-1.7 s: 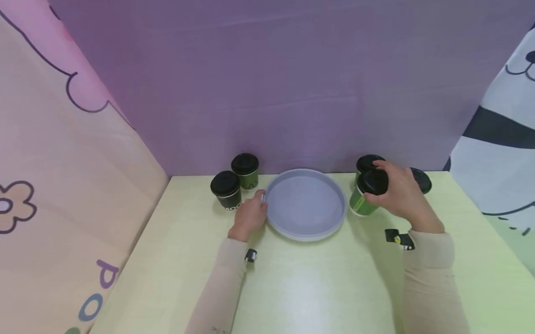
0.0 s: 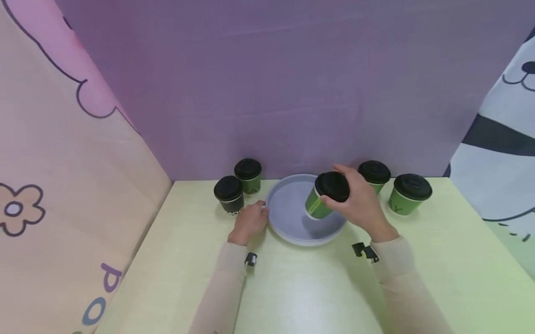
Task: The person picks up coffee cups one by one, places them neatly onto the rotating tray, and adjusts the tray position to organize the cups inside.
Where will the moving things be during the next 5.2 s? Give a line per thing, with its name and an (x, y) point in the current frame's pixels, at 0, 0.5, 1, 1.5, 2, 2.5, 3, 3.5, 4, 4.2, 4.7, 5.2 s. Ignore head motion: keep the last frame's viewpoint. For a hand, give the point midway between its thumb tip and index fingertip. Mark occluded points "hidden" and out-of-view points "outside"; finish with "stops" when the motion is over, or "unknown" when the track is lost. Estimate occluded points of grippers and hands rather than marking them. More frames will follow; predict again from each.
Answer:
green coffee cup with black lid: (326, 195) (311, 198) (298, 203) (292, 205) (286, 204) stops
right hand: (330, 182) (312, 188) (295, 192) (288, 194) (280, 196) (277, 197) (294, 186) (367, 173) (410, 174) (407, 178) stops

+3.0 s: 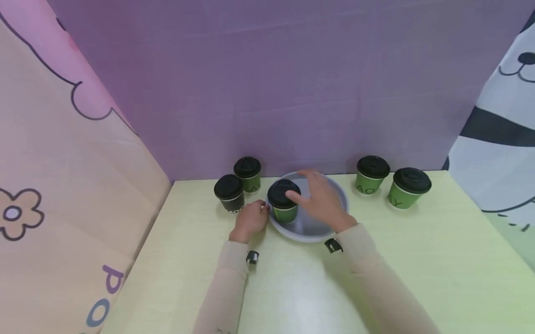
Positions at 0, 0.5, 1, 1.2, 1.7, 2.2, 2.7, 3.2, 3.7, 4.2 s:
green coffee cup with black lid: (409, 187) (409, 187) (409, 187) (405, 187) (405, 188) (407, 189) (404, 180) (391, 175) (390, 177) (372, 179)
right hand: (294, 183) (366, 169) (409, 169) (406, 172) (406, 175) (408, 176) (408, 166) (393, 165) (387, 166) (370, 171)

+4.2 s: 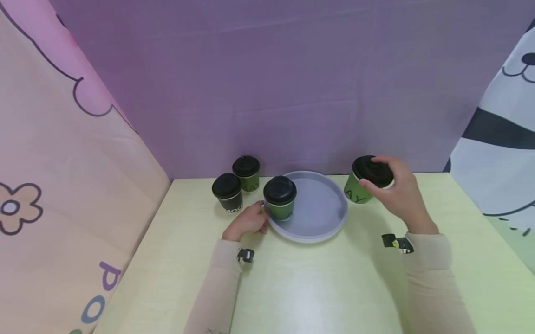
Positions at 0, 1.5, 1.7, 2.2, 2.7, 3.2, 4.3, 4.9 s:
green coffee cup with black lid: (366, 179) (313, 205) (312, 207) (309, 209) (309, 209) (306, 210) stops
left hand: (268, 207) (268, 204) (268, 204) (267, 204) (267, 203) (266, 202) (272, 219) (270, 214)
right hand: (368, 172) (310, 199) (309, 200) (308, 205) (306, 206) (303, 207) (368, 174) (378, 174)

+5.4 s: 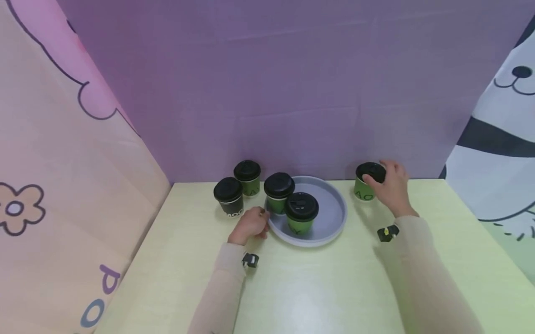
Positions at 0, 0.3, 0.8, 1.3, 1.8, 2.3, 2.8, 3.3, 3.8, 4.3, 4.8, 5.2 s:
green coffee cup with black lid: (369, 181) (368, 181) (367, 181) (367, 181) (367, 181) (369, 184) (370, 185) (371, 186) (372, 182) (372, 178) (364, 179) (354, 185)
right hand: (374, 167) (369, 166) (368, 167) (368, 167) (369, 168) (371, 172) (372, 177) (373, 179) (376, 174) (375, 170) (366, 171) (355, 176)

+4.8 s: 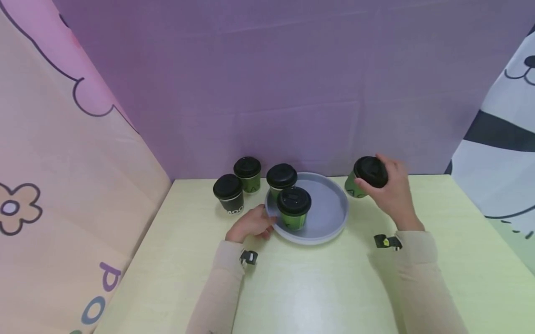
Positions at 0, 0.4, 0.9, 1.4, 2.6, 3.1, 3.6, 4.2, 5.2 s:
green coffee cup with black lid: (282, 182) (282, 180) (284, 178) (285, 176) (286, 176) (288, 174) stops
green coffee cup with black lid: (293, 208) (292, 207) (290, 206) (288, 205) (287, 204) (286, 202) stops
green coffee cup with black lid: (365, 176) (355, 183) (348, 188) (338, 195) (325, 208) (320, 211) (317, 214) stops
left hand: (276, 217) (274, 213) (270, 208) stops
right hand: (368, 168) (357, 173) (349, 178) (337, 187) (321, 202) (316, 205) (312, 209) (311, 211) (323, 190)

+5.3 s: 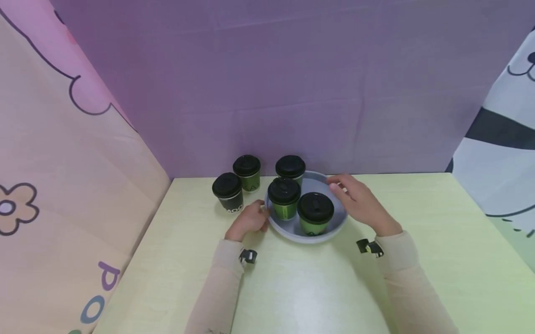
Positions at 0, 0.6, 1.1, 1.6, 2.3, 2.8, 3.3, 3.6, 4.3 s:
green coffee cup with black lid: (291, 172) (293, 171) (295, 171) (296, 172) (299, 171) (302, 170) stops
green coffee cup with black lid: (284, 199) (283, 196) (282, 195) (282, 194) (282, 191) (281, 189) stops
green coffee cup with black lid: (315, 213) (312, 214) (310, 214) (308, 213) (304, 214) (301, 213) stops
left hand: (269, 205) (268, 204) (269, 204) (264, 200) (242, 179) (234, 180) stops
right hand: (331, 184) (345, 193) (345, 198) (346, 201) (346, 207) (346, 211) (346, 214) (345, 214) (345, 194)

